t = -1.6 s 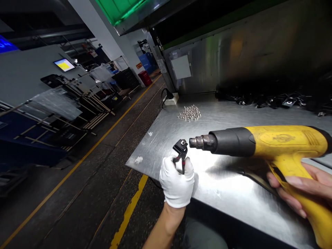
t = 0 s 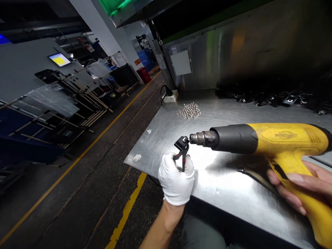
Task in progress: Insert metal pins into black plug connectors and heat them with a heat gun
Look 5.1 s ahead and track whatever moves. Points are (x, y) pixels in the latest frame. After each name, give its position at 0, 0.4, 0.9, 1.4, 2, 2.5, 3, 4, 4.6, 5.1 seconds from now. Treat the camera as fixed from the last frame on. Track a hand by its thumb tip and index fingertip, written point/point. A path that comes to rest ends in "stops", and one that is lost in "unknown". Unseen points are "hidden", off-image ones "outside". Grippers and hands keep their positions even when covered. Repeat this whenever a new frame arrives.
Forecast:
yellow heat gun: (277, 141) (277, 141) (277, 142) (277, 141) (275, 141) (270, 135) (175, 137) (170, 130) stops
red and black pliers: (183, 156) (182, 156) (183, 157) (183, 156) (182, 156) (173, 160) (145, 198) (222, 184) (228, 149) (225, 149)
black plug connector: (182, 143) (182, 143) (182, 144) (182, 143) (182, 143) (171, 142) (146, 174) (231, 161) (242, 142) (234, 145)
metal hex key: hidden hidden hidden hidden hidden hidden (326, 157) (326, 157) (258, 142) (243, 151)
small metal pin: (185, 139) (185, 139) (185, 139) (185, 139) (185, 139) (172, 139) (148, 171) (234, 156) hidden hidden
left hand: (185, 157)/(178, 158) (186, 157)/(178, 159) (186, 157)/(178, 158) (186, 157)/(178, 159) (186, 157)/(178, 158) (179, 157)/(177, 158) (151, 195)/(155, 184) (240, 194)/(236, 198) (236, 155)/(223, 156) (231, 153)/(221, 154)
right hand: (289, 177)/(272, 180) (288, 175)/(271, 179) (288, 175)/(271, 179) (290, 177)/(271, 180) (289, 176)/(270, 178) (266, 176)/(263, 170) (175, 152)/(184, 156) (297, 178)/(293, 149) (305, 149)/(292, 147) (288, 149)/(282, 155)

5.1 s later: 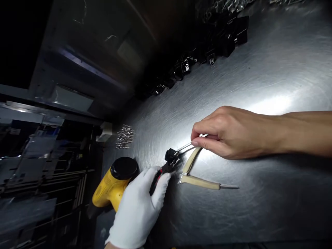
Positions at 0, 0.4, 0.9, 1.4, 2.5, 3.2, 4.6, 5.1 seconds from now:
red and black pliers: (162, 171) (162, 170) (165, 168) (166, 169) (168, 169) (168, 166) stops
black plug connector: (171, 156) (173, 157) (172, 154) (173, 153) (173, 152) stops
metal hex key: (193, 142) (193, 147) (189, 147) (189, 147) (189, 146) (191, 140) (188, 136) (189, 136)
left hand: (167, 175)/(164, 177) (166, 175)/(166, 174) (168, 172)/(165, 182) (170, 173)/(165, 185) (171, 174)/(167, 186) (171, 172)/(164, 181) (171, 170)/(163, 175) (171, 169)/(162, 174)
right hand: (198, 140)/(201, 148) (197, 145)/(200, 149) (198, 143)/(210, 148) (202, 146)/(214, 151) (204, 148)/(215, 153) (197, 144)/(209, 144) (187, 144)/(195, 130) unknown

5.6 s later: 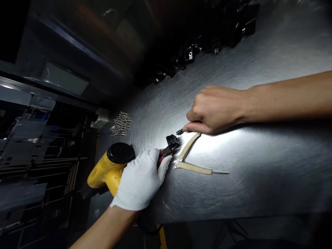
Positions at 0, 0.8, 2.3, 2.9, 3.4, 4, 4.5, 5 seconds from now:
red and black pliers: (164, 153) (164, 163) hidden (175, 240) hidden hidden hidden outside
black plug connector: (173, 142) (165, 145) hidden (175, 210) hidden hidden hidden hidden
metal hex key: (186, 129) (207, 135) hidden (201, 81) outside (292, 72) (317, 84) (317, 84)
small metal pin: (179, 132) (190, 132) hidden hidden hidden hidden hidden hidden
left hand: (167, 157)/(158, 161) (163, 174)/(163, 177) unknown
right hand: (186, 131)/(206, 123) (207, 140)/(255, 143) (110, 133)/(107, 126) (218, 93)/(220, 77) (315, 77)/(312, 61) (269, 57)/(265, 42) (220, 40)/(221, 26) (184, 184)/(172, 173)

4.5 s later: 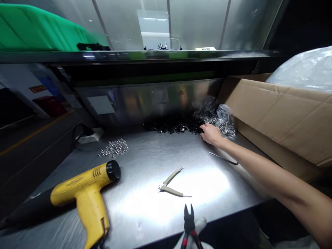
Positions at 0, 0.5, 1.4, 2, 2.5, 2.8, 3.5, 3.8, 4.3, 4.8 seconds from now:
yellow heat gun: (80, 188) (80, 188) (80, 188) (80, 188) (80, 188) (87, 193) (143, 178) (170, 171) stops
red and black pliers: hidden (167, 241) outside outside outside outside outside (74, 232) stops
black plug connector: hidden (178, 176) (167, 213) (168, 217) outside outside (75, 220) (96, 200) stops
right hand: (198, 132)/(199, 128) (182, 174)/(176, 171) (171, 217)/(171, 213) (171, 221)/(172, 218) (117, 223)/(120, 218) (89, 214)/(102, 208) unknown

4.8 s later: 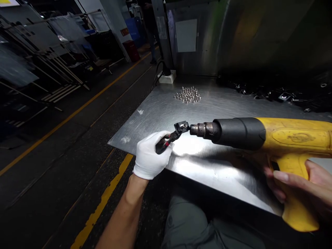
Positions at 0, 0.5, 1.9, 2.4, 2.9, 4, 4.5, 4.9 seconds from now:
left hand: (169, 144)/(171, 135) (168, 144)/(171, 135) (166, 146)/(171, 136) (162, 152)/(170, 139) (165, 146)/(169, 135) stops

